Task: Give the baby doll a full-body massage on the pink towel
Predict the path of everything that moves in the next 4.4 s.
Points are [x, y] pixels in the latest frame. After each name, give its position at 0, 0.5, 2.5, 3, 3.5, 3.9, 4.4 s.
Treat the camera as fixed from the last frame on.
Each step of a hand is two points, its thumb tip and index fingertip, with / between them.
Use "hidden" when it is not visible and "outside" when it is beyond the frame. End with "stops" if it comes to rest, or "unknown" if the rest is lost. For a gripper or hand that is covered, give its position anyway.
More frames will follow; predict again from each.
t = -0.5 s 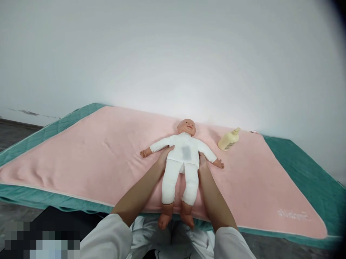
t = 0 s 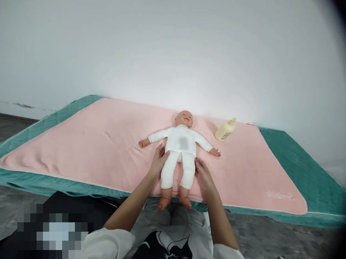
left hand: [169, 151]/[162, 142] [176, 166]/[174, 152] [175, 111]/[174, 109] [179, 108]/[179, 107] [179, 109]/[181, 113] [183, 115]/[179, 112] [181, 115]/[179, 112]
right hand: [199, 162]/[196, 155] [187, 177]/[191, 161] [199, 116]/[198, 114] unknown

